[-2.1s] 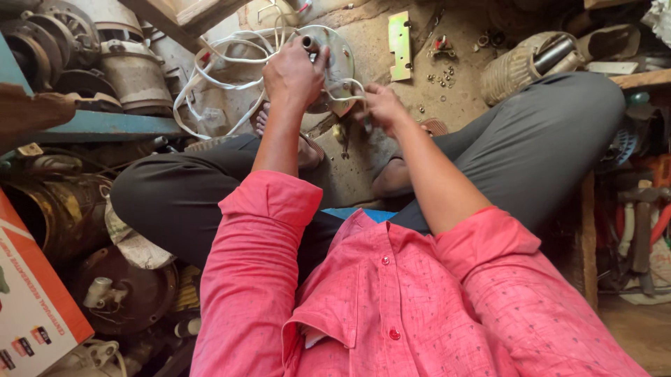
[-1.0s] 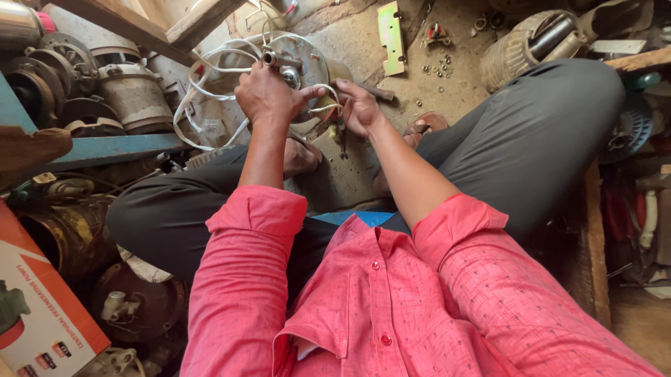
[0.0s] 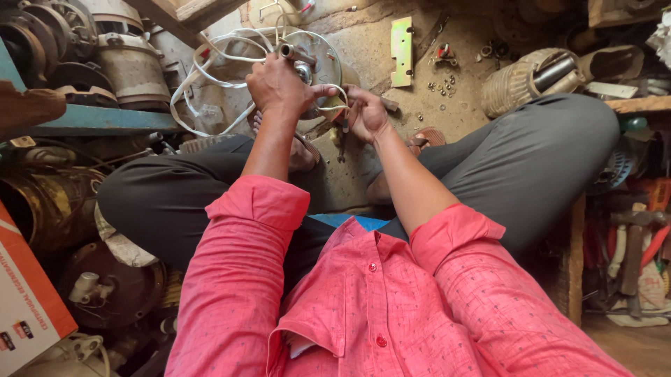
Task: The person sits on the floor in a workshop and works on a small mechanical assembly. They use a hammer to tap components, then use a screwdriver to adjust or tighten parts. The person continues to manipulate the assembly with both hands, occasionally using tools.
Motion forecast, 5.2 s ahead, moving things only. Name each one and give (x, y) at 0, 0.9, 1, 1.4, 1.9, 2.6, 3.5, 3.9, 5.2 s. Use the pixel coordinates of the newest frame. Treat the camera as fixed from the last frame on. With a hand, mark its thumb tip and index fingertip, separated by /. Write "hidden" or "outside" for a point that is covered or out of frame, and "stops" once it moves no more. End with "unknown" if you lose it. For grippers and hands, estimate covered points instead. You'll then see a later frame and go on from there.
grey metal pump motor assembly with pipe fitting and white wires: (317, 75) (319, 71) (320, 68) (320, 64) (321, 65) (310, 80) (316, 74) (302, 75) (290, 60)
left hand: (339, 96)/(287, 71) (342, 88)/(294, 55) (342, 90)/(296, 54) (341, 89)/(295, 52) (344, 89)/(299, 51) (314, 55)/(295, 80) (333, 88)/(281, 48) (326, 93)/(275, 79) (313, 73)/(254, 74)
right hand: (350, 89)/(335, 84) (343, 74)/(327, 75) (347, 77)/(336, 76) (350, 75)/(345, 72) (353, 70)/(343, 70) (427, 84)/(422, 86) (344, 103)/(343, 86) (323, 91)/(324, 82) (318, 75)/(320, 68)

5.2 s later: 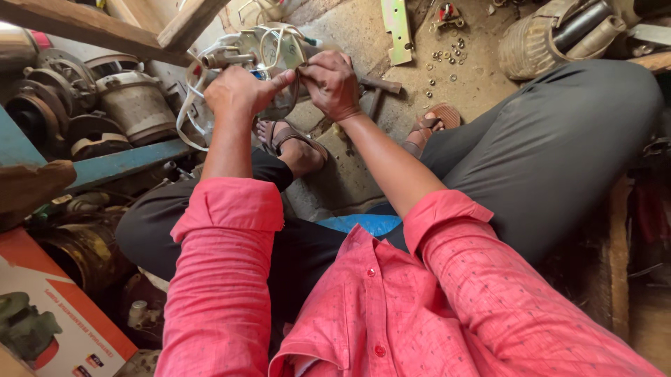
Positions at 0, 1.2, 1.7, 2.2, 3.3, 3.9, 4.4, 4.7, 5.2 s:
grey metal pump motor assembly with pipe fitting and white wires: (270, 67) (275, 62) (278, 61) (282, 62) (294, 60) (301, 59) (331, 53) (331, 52) (343, 52)
left hand: (296, 77)/(240, 88) (302, 75)/(243, 74) (305, 81)/(245, 77) (308, 86)/(251, 75) (319, 84)/(265, 76) (308, 80)/(286, 69) (312, 49)/(275, 35) (316, 56)/(305, 44) (321, 45)/(319, 46)
right hand: (304, 76)/(304, 68) (317, 67)/(315, 60) (318, 74)/(312, 64) (320, 73)/(316, 69) (416, 47)/(416, 50) (334, 54)/(339, 58) (351, 45)/(352, 48) (353, 52)/(356, 59) (360, 54)/(360, 54)

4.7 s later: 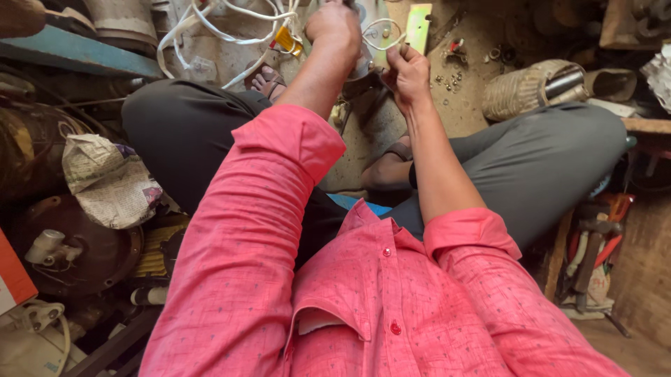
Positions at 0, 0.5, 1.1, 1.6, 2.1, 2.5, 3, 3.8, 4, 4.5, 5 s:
grey metal pump motor assembly with pipe fitting and white wires: (365, 38) (373, 43) (368, 40) (369, 35) (364, 46) (369, 46) (369, 38) (359, 28) (361, 24) (372, 25) (366, 24)
left hand: (347, 37)/(339, 22) (353, 30)/(349, 30) (346, 22)/(344, 17) (347, 28)/(343, 24) (347, 43)/(337, 35) (357, 51)/(341, 38) (353, 39)/(345, 36) (344, 51)/(341, 41) (352, 39)/(347, 24) (365, 24)/(367, 16) (354, 37)/(356, 22)
right hand: (389, 44)/(389, 51) (392, 49)/(390, 50) (378, 60)/(390, 37) (400, 53)/(384, 53) (382, 64)/(369, 63) (383, 66)/(373, 75) (407, 47)/(396, 45) (386, 32)/(381, 22) (379, 13)/(382, 32) (391, 20)/(388, 36) (386, 21)/(391, 40)

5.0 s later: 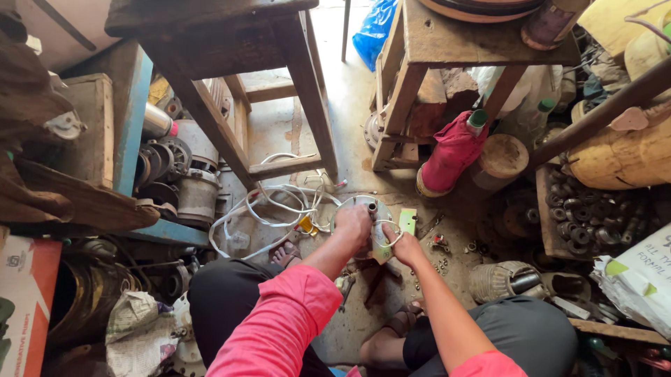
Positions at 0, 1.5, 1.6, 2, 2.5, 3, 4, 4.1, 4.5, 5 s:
left hand: (360, 234)/(361, 224) (371, 218)/(372, 217) (371, 217)/(371, 216) (367, 219)/(368, 215) (381, 217)/(381, 213) (375, 232)/(377, 220) (373, 226)/(374, 216) (373, 223)/(374, 215) (364, 234)/(354, 216) (370, 243)/(352, 221)
right hand: (384, 226)/(389, 236) (404, 230)/(404, 239) (405, 228)/(402, 238) (402, 228)/(403, 244) (400, 234)/(412, 233) (400, 231)/(401, 230) (394, 230)/(401, 224) (394, 230)/(396, 225) stops

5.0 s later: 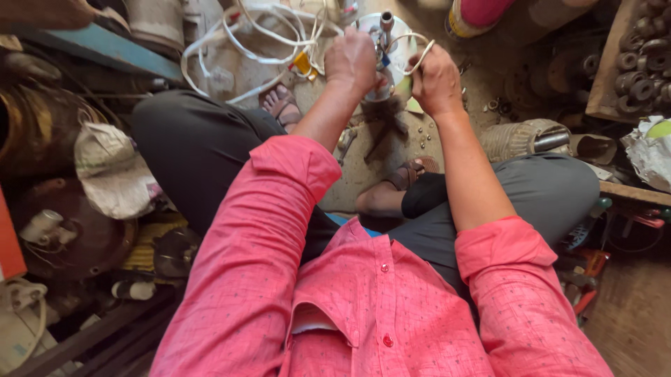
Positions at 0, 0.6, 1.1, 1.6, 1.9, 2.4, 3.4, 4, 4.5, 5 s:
grey metal pump motor assembly with pipe fitting and white wires: (382, 54) (383, 49) (388, 52) (389, 51) (392, 51) (394, 50) (396, 51) (398, 54) (398, 63) (399, 61)
left hand: (381, 80)/(362, 50) (388, 74)/(363, 43) (389, 74)/(367, 43) (388, 74)/(370, 46) (387, 75)/(374, 47) (389, 72)/(377, 42) (389, 75)/(377, 41) (386, 59)/(380, 40) (392, 75)/(386, 55) (388, 73)/(385, 58)
right hand: (411, 68)/(415, 63) (409, 68)/(416, 58) (409, 72)/(418, 59) (412, 71)/(425, 63) (411, 74)/(417, 63) (414, 72)/(429, 64) (413, 75)/(416, 66) (418, 70)/(432, 66) (419, 71)/(426, 67) (427, 74)/(421, 71)

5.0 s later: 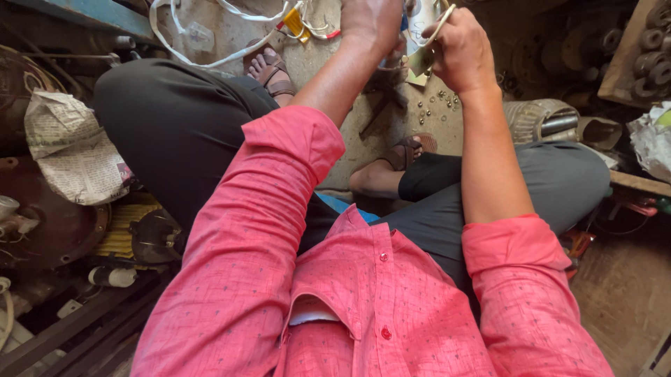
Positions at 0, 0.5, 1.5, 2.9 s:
grey metal pump motor assembly with pipe fitting and white wires: (406, 25) (403, 11) (411, 38) (416, 28)
left hand: (391, 38)/(389, 20) (397, 5)/(399, 5) (407, 33)/(409, 30) (417, 8)/(420, 11)
right hand: (436, 42)/(430, 39) (435, 56)/(443, 49) (434, 76)/(440, 77) (416, 68)/(422, 69)

